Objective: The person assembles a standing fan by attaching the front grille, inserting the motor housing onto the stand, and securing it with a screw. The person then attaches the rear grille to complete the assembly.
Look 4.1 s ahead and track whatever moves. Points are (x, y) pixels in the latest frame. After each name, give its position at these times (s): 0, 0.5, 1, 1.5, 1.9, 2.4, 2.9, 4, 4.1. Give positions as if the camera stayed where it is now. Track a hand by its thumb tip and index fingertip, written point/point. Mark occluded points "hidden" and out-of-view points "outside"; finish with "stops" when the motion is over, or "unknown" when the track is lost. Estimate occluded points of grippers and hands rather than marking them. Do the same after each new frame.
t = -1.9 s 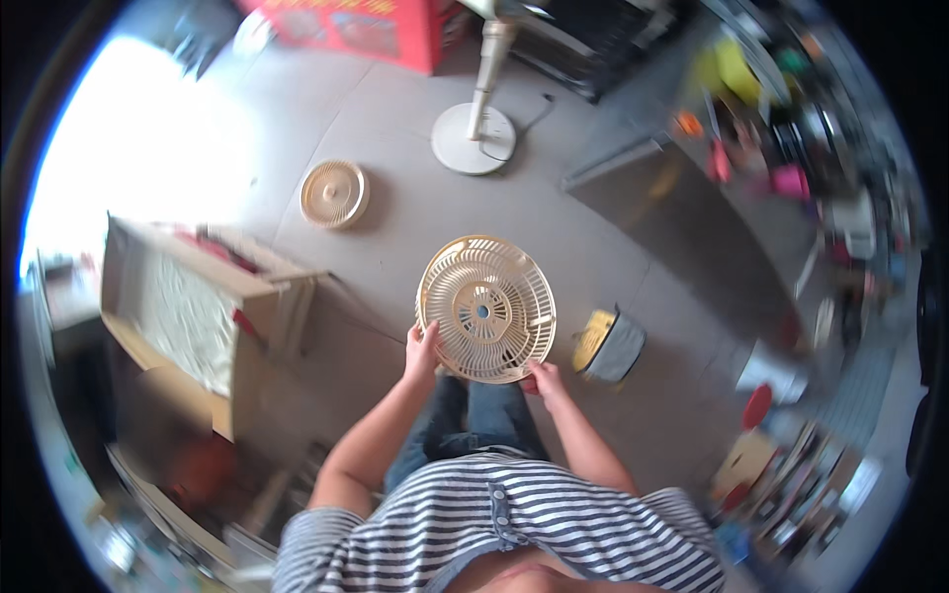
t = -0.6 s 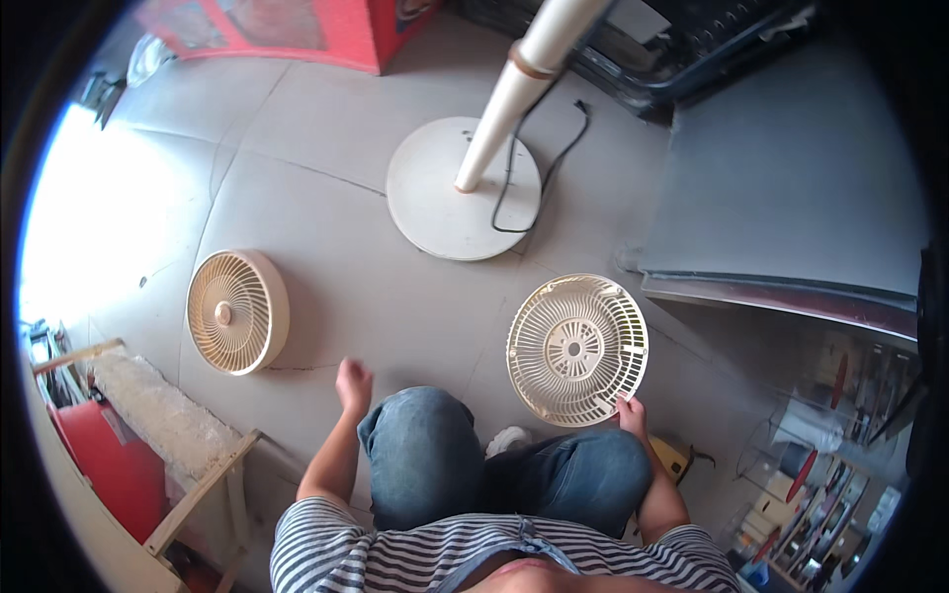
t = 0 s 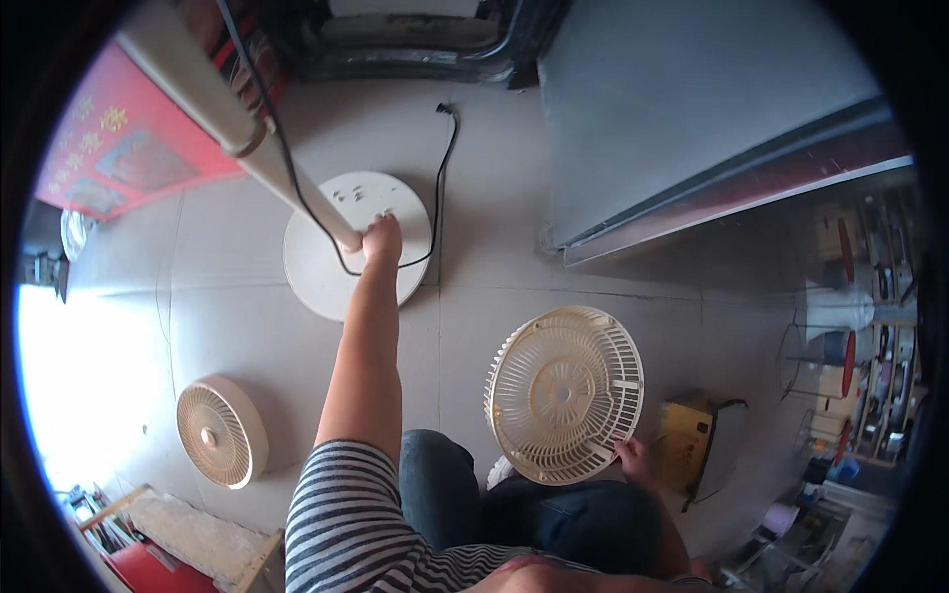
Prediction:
round cream rear fan grille with centre hole: (564, 394) (583, 459) hidden hidden hidden hidden hidden hidden hidden
left hand: (390, 227)/(389, 224) (465, 336)/(458, 327) outside/(347, 511) outside/(432, 590) outside unknown
right hand: (615, 443)/(610, 435) (613, 422)/(612, 423) (689, 546)/(681, 544) (696, 561)/(690, 569) (704, 563)/(698, 573) (775, 590)/(767, 591) unknown

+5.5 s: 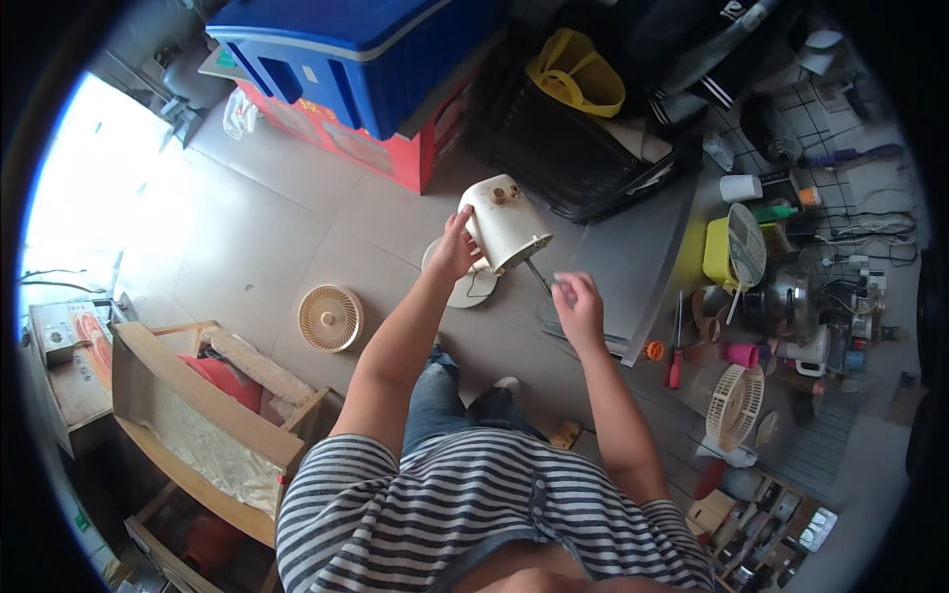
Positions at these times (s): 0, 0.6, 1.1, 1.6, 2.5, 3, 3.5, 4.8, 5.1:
small cream oscillation knob: (498, 194) (498, 194) (498, 194) (498, 194) (498, 139) (518, 191) (530, 196) (522, 205) (525, 203)
left hand: (461, 206)/(466, 213) (472, 215)/(492, 219) (481, 222)/(465, 218) (494, 217)/(453, 209) (511, 222)/(466, 208) (511, 225)/(466, 209) unknown
right hand: (554, 291)/(559, 280) (519, 260)/(553, 205) (510, 267)/(546, 213) (518, 213)/(523, 194) (507, 142)/(521, 140) (522, 195)/(533, 194) (518, 204)/(523, 200) stops

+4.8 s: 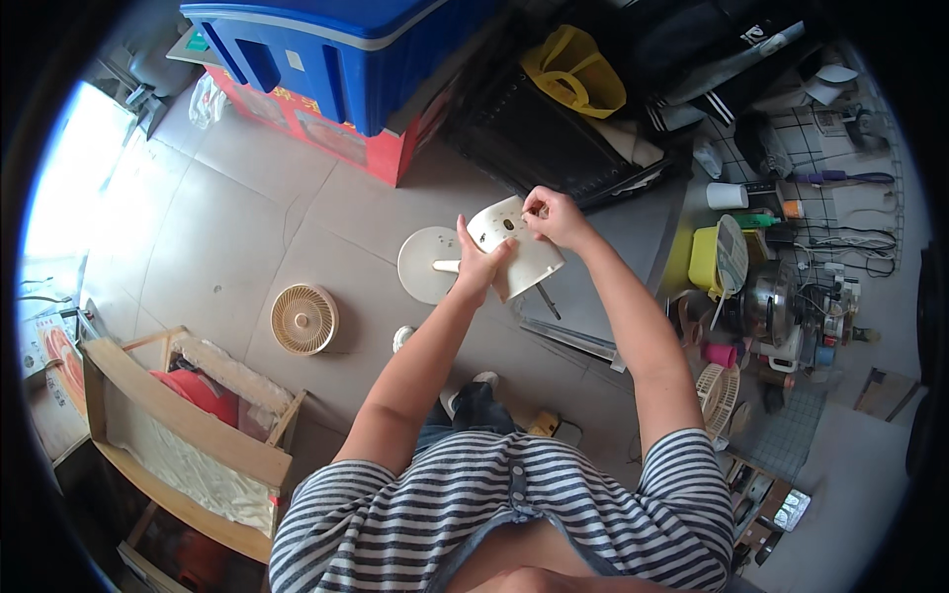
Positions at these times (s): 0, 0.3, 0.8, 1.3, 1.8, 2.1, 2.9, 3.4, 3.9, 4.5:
cream fan motor housing: (513, 246) (513, 246) (516, 246) (514, 241) (509, 240) (508, 241) (493, 236) (488, 222) (492, 227) (491, 230)
left hand: (513, 241)/(461, 221) (513, 242)/(461, 220) (514, 242)/(462, 220) (513, 236)/(460, 216) (506, 230)/(454, 212) (504, 232)/(456, 211) (476, 219)/(467, 201) (479, 208)/(460, 183) (486, 221)/(459, 187) (489, 230)/(448, 193)
right hand: (522, 214)/(526, 212) (524, 215)/(528, 211) (528, 218)/(530, 212) (543, 220)/(538, 201) (535, 215)/(527, 202) (561, 237)/(554, 219) (530, 265)/(525, 255) (523, 252)/(518, 244) stops

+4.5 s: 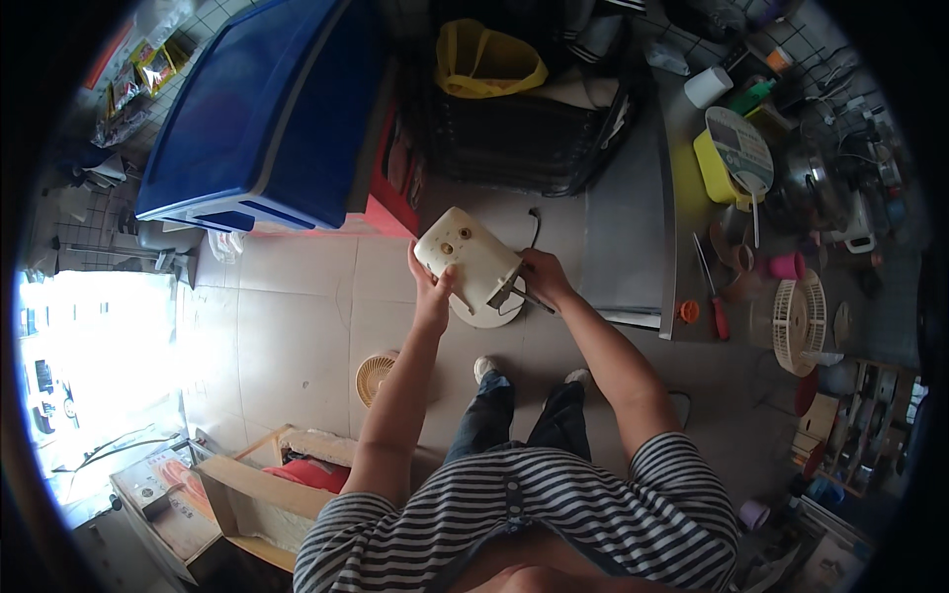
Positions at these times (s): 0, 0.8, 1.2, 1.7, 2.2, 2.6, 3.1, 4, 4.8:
cream fan motor housing: (467, 258) (471, 259) (471, 257) (480, 260) (488, 262) stops
left hand: (451, 265)/(416, 244) (452, 265)/(420, 244) (456, 260)/(425, 245) (470, 258)/(438, 248) (478, 258)/(443, 249) (479, 256)/(444, 248) (481, 255)/(444, 247) (486, 256)/(448, 248) (488, 260)/(445, 252)
right hand: (514, 269)/(507, 257) (523, 270)/(512, 261) (482, 238)/(488, 225) (470, 233)/(473, 227) (476, 231)/(477, 226) (473, 228)/(485, 224) (476, 231)/(482, 224) (487, 234)/(485, 225) (487, 234)/(489, 224)

